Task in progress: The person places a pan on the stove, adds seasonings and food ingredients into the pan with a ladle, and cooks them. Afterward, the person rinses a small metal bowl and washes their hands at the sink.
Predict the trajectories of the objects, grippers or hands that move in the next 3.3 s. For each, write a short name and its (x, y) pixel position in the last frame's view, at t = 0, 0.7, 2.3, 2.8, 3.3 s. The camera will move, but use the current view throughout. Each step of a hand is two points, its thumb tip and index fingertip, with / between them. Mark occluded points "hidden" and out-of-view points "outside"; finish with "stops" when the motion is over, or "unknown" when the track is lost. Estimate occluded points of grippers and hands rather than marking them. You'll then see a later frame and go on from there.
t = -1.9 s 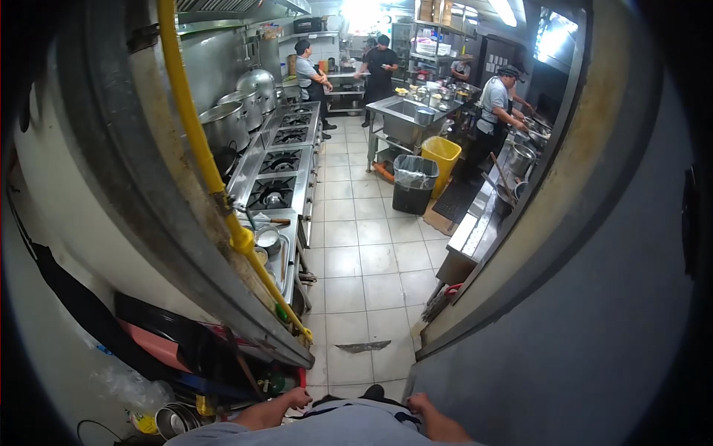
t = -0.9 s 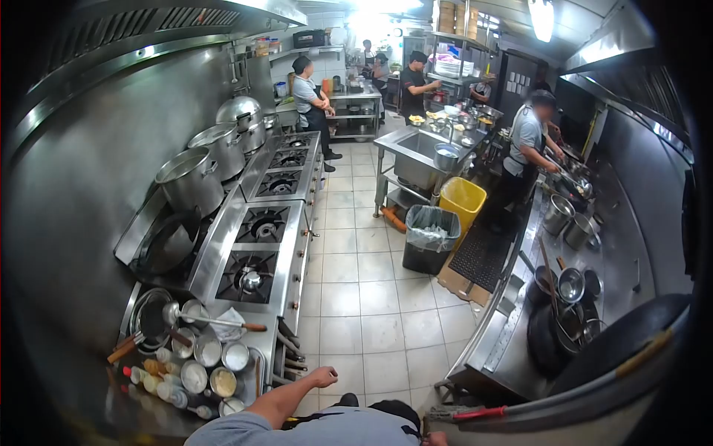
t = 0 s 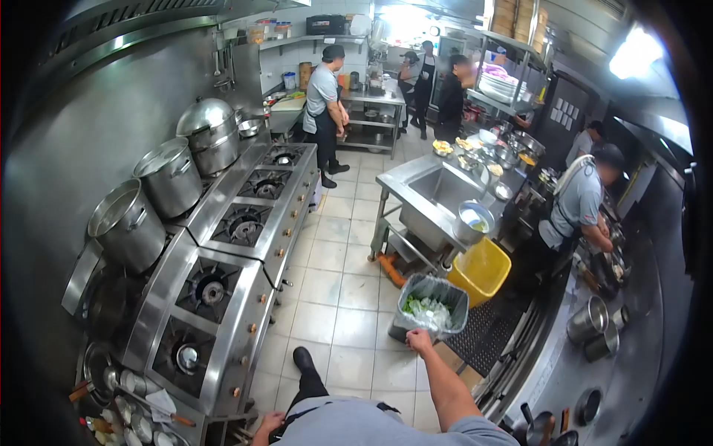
left hand: (283, 414)/(283, 413) (304, 141)/(305, 133) (290, 195)/(285, 193) (374, 368)/(378, 372) (347, 387)/(348, 388)
right hand: (407, 336)/(407, 338) (449, 186)/(450, 189) (382, 124)/(379, 123) (422, 189)/(422, 190) (390, 185)/(386, 185)

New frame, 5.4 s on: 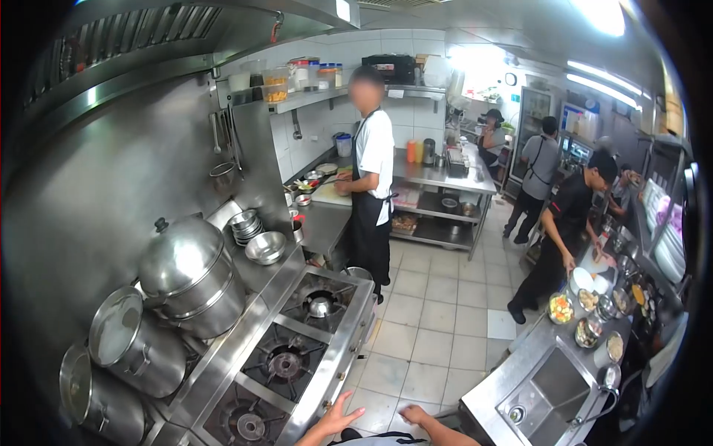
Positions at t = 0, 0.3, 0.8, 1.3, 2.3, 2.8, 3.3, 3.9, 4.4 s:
silver frying pan with black handle: hidden hidden hidden hidden (404, 375) (477, 348) (513, 376) outside outside
left hand: (364, 412)/(348, 392) (373, 366)/(361, 341) (385, 403)/(379, 411) (388, 412)/(386, 417) outside outside outside unknown
right hand: (398, 412)/(400, 415) (358, 364)/(347, 364) (382, 369)/(383, 364) (371, 369)/(374, 364) (400, 392)/(401, 393) (448, 404)/(448, 412) (448, 436)/(447, 441) outside outside

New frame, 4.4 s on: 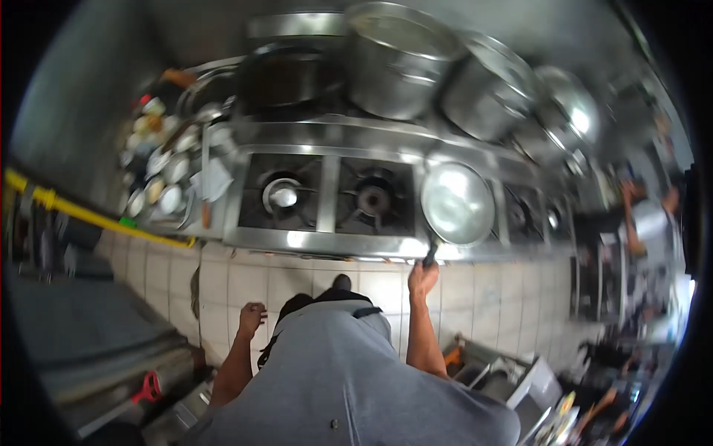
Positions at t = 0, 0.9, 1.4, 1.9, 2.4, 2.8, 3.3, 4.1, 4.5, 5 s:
silver frying pan with black handle: (457, 205) (385, 186) (385, 186) (385, 186) (445, 230) (545, 346) (544, 396) (552, 385) (557, 392) (552, 392)
long steel ladle with wooden handle: (205, 156) (203, 145) (372, 249) outside (474, 412) (527, 441) (507, 442) (525, 429) (536, 428) (537, 428)
left hand: (263, 305)/(263, 305) (204, 202)/(202, 201) (276, 325)/(284, 278) (369, 248)/(369, 255) (418, 290)/(408, 292) (528, 358)/(522, 353) (546, 387)/(545, 380) (556, 367)/(553, 362) (563, 373)/(555, 372) (560, 375)/(551, 371)
right hand: (419, 262)/(424, 265) (359, 256)/(371, 257) (331, 312)/(325, 271) outside (447, 409)/(438, 412) (507, 434)/(502, 432) (496, 433)/(490, 437) (510, 419)/(505, 423) (518, 427)/(521, 421) (522, 426)/(524, 421)

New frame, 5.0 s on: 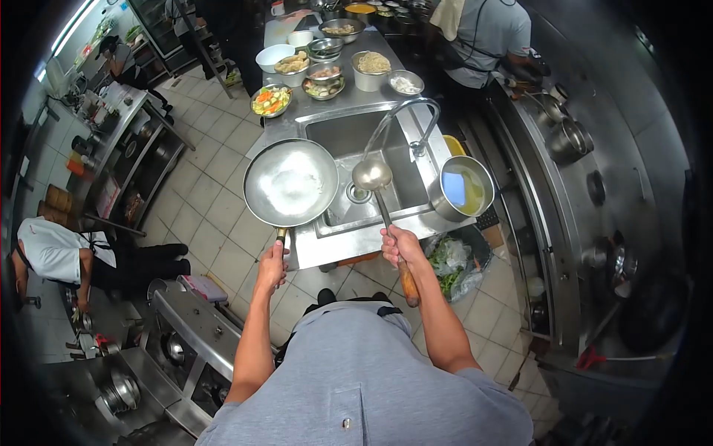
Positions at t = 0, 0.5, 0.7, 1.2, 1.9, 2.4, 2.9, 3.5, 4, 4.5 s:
long steel ladle with wooden handle: (382, 209) (385, 208) (382, 207) (362, 222) (377, 211) (374, 207) (376, 205) (376, 206) (372, 198) (347, 192)
right hand: (390, 226)/(384, 232) (393, 224)/(387, 231) (392, 223)/(387, 230) (379, 229)/(385, 243) (380, 229)/(388, 239) (379, 228)/(388, 239) (381, 227)/(388, 237) (381, 225)/(391, 238) (380, 224)/(388, 234) (352, 224)/(355, 231)

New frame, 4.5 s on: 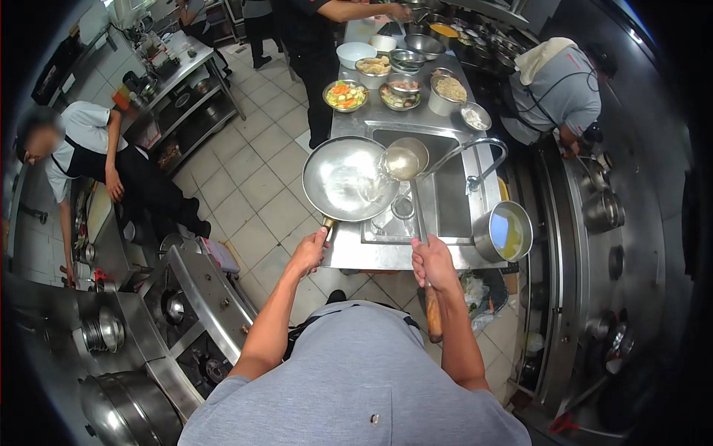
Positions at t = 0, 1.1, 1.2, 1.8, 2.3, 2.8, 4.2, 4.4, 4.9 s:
long steel ladle with wooden handle: (419, 210) (430, 240) (428, 237) (429, 229) (432, 230) (433, 229) (443, 216) (444, 217) (425, 208)
right hand: (415, 241)/(416, 248) (437, 253)/(433, 260) (435, 251)/(432, 258) (430, 246)/(439, 263) (431, 247)/(429, 252) (431, 247)/(429, 252) (442, 240)/(451, 257) (446, 241)/(445, 247) (418, 237)/(423, 249)

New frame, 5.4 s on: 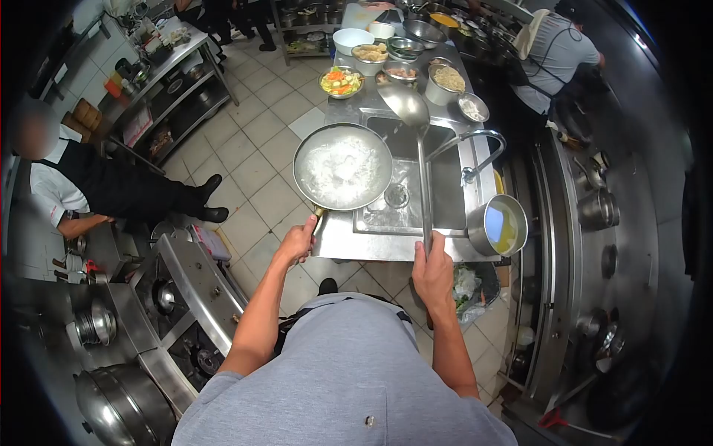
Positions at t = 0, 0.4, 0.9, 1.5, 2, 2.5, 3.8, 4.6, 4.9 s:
long steel ladle with wooden handle: (423, 178) (430, 227) (429, 231) (424, 229) (426, 222) (424, 222) (432, 217) (429, 204) (418, 194)
right hand: (424, 245)/(428, 237) (431, 248)/(429, 254) (424, 246)/(434, 260) (421, 247)/(432, 259) (423, 244)/(434, 255) (422, 242)/(431, 253) (428, 243)/(438, 254) (434, 241)/(435, 240) (408, 238)/(410, 240)

